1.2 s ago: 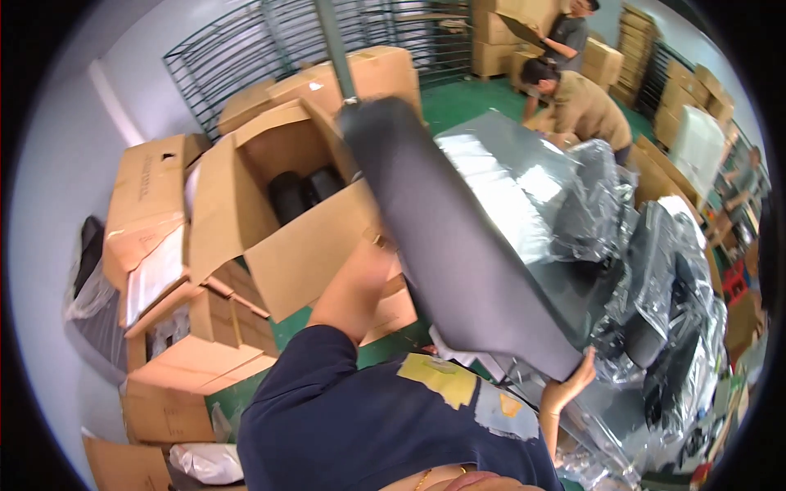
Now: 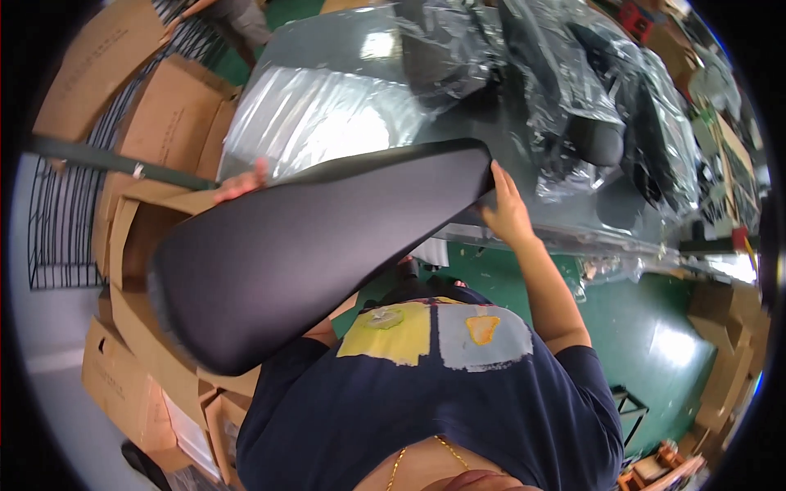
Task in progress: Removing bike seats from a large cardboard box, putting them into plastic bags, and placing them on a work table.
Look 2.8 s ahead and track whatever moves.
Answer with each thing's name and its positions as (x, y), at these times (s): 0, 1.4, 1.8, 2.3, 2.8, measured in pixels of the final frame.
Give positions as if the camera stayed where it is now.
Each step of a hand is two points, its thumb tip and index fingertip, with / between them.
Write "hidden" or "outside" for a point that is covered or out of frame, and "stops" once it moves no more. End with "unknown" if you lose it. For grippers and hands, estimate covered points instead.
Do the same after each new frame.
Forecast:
black padded bike seat: (313, 245) (314, 246) (406, 131) (479, 165) (476, 157)
left hand: (217, 209)/(213, 201) (236, 224)/(231, 200) (334, 150)/(339, 145) (361, 145)/(361, 151) (385, 150)/(381, 154)
right hand: (489, 205)/(502, 167) (425, 234)/(402, 209) (512, 198)/(506, 152) (533, 234)/(528, 218) (530, 222)/(523, 209)

